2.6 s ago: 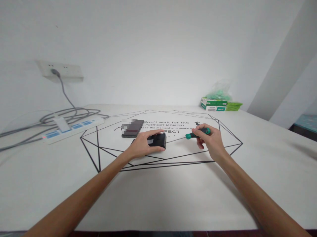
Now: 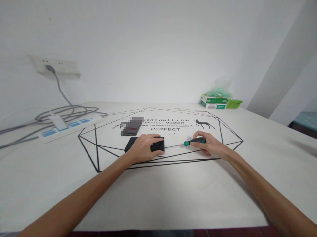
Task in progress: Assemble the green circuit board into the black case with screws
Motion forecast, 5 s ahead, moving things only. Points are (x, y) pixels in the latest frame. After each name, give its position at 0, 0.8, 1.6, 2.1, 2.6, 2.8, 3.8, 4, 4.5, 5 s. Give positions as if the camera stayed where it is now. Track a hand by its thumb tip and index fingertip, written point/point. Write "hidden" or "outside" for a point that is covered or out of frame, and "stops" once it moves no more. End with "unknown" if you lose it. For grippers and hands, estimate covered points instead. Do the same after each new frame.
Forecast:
green and black screwdriver: (190, 142) (190, 142) (190, 143) (190, 144) (190, 142) (191, 145) (190, 144) (190, 144) (190, 147) (191, 149)
right hand: (189, 143)/(195, 142) (189, 144)/(193, 141) (188, 142)/(193, 144) (191, 146)/(195, 143) (192, 140)/(196, 143) (190, 137)/(199, 146) (189, 142)/(196, 146) (188, 146)/(196, 146) (188, 143)/(198, 153) (189, 144)/(198, 154)

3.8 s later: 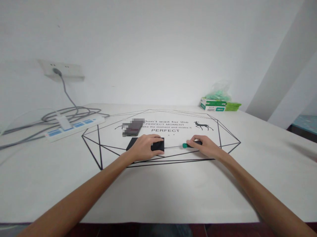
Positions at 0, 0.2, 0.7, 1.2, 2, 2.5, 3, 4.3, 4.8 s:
green and black screwdriver: (189, 145) (189, 145) (189, 148) (190, 150) (191, 150) (190, 147) (189, 146) (193, 136) (193, 137)
left hand: (164, 153)/(164, 141) (164, 153)/(164, 142) (164, 154)/(164, 142) (165, 155)/(165, 143) (164, 157)/(165, 145) (165, 156)/(166, 144) (165, 155)/(166, 143) (156, 137)/(147, 129) (159, 141)/(151, 128)
right hand: (187, 142)/(194, 147) (187, 146)/(194, 146) (187, 143)/(196, 153) (188, 144)/(196, 155) (189, 144)/(193, 153) (190, 141)/(195, 149) (189, 142)/(193, 146) (193, 133)/(194, 137) (192, 134)/(195, 139)

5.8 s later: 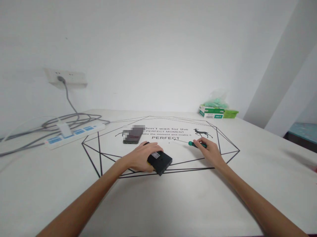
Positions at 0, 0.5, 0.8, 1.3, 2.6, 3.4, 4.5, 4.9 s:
black rectangular case: (157, 158) (156, 156) (156, 156) (157, 157) (157, 157) (157, 156) (155, 150) (155, 151)
green and black screwdriver: (194, 144) (193, 145) (189, 149) (186, 151) (187, 151) (192, 145) stops
tiny dark screw: (173, 141) (171, 140) (166, 146) hidden hidden hidden hidden hidden
left hand: (154, 169)/(163, 153) (164, 152)/(161, 149) (166, 148)/(164, 149) (165, 150)/(164, 150) (164, 150)/(163, 150) (171, 159)/(167, 138) (169, 159)/(165, 142) (169, 162)/(165, 144)
right hand: (194, 141)/(196, 146) (194, 141)/(196, 147) (190, 144)/(192, 151) (188, 146)/(190, 152) (188, 146)/(189, 153) (193, 140)/(195, 147) (195, 141)/(198, 148) (193, 142)/(196, 143)

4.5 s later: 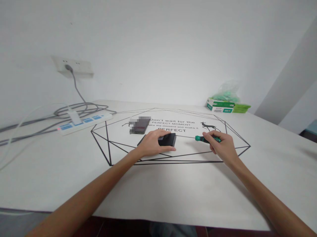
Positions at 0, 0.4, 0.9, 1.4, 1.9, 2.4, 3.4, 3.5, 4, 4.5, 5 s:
green and black screwdriver: (202, 139) (201, 137) (197, 141) (197, 141) (197, 143) (197, 143) (197, 143) (198, 143) (197, 143) (197, 145) (197, 143)
left hand: (176, 149)/(171, 133) (176, 152)/(171, 135) (174, 157)/(170, 140) (174, 157)/(171, 140) (174, 157)/(170, 141) (174, 158)/(171, 140) (174, 157)/(172, 140) (174, 157)/(172, 140) (174, 158)/(171, 140) stops
right hand: (203, 133)/(206, 141) (202, 134)/(205, 135) (198, 138)/(202, 142) (198, 139)/(202, 143) (198, 139)/(203, 147) (199, 138)/(203, 146) (196, 143)/(200, 143) (197, 143)/(201, 144) (197, 142)/(202, 146) (197, 142)/(203, 149) (197, 141)/(200, 143)

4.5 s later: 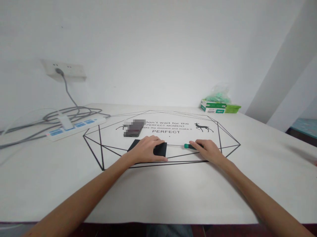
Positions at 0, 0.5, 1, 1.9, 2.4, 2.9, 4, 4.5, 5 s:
green and black screwdriver: (190, 146) (190, 144) (190, 145) (191, 140) (187, 140) (183, 141) stops
tiny dark screw: (169, 136) (169, 136) (169, 136) (169, 136) (169, 136) (159, 136) hidden hidden hidden
left hand: (168, 161)/(165, 143) (168, 162)/(165, 143) (168, 162)/(165, 144) (168, 162)/(167, 144) (168, 163)/(169, 146) (161, 139)/(160, 138) (158, 139)/(161, 140) stops
right hand: (190, 143)/(196, 150) (190, 142)/(193, 143) (189, 143)/(195, 149) (191, 137)/(196, 147) (186, 138)/(196, 147) (184, 138)/(189, 149) stops

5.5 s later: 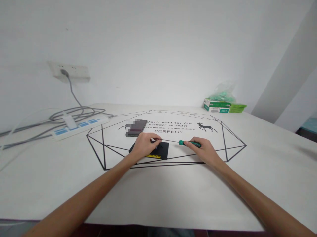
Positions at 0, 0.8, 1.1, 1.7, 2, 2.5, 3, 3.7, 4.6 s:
black rectangular case: (155, 150) (155, 150) (155, 150) (154, 150) (154, 148) (154, 139) (154, 140) (153, 146) (152, 145)
green and black screwdriver: (185, 143) (186, 142) (187, 143) (188, 142) (192, 139) (194, 141) (192, 142) (193, 148) (193, 146)
left hand: (160, 139)/(162, 141) (160, 141)/(163, 143) (161, 142)/(164, 144) (164, 144)/(165, 142) (166, 158)/(166, 140) (163, 149)/(164, 132) (163, 149)/(164, 134) (168, 155)/(167, 141) (168, 155)/(167, 142)
right hand: (185, 142)/(189, 149) (186, 141)/(190, 145) (186, 142)/(189, 144) (188, 142)/(188, 144) (191, 139)/(192, 141) (194, 139)/(196, 142) (191, 140)/(193, 144) (190, 146)/(194, 150) (192, 144)/(200, 149)

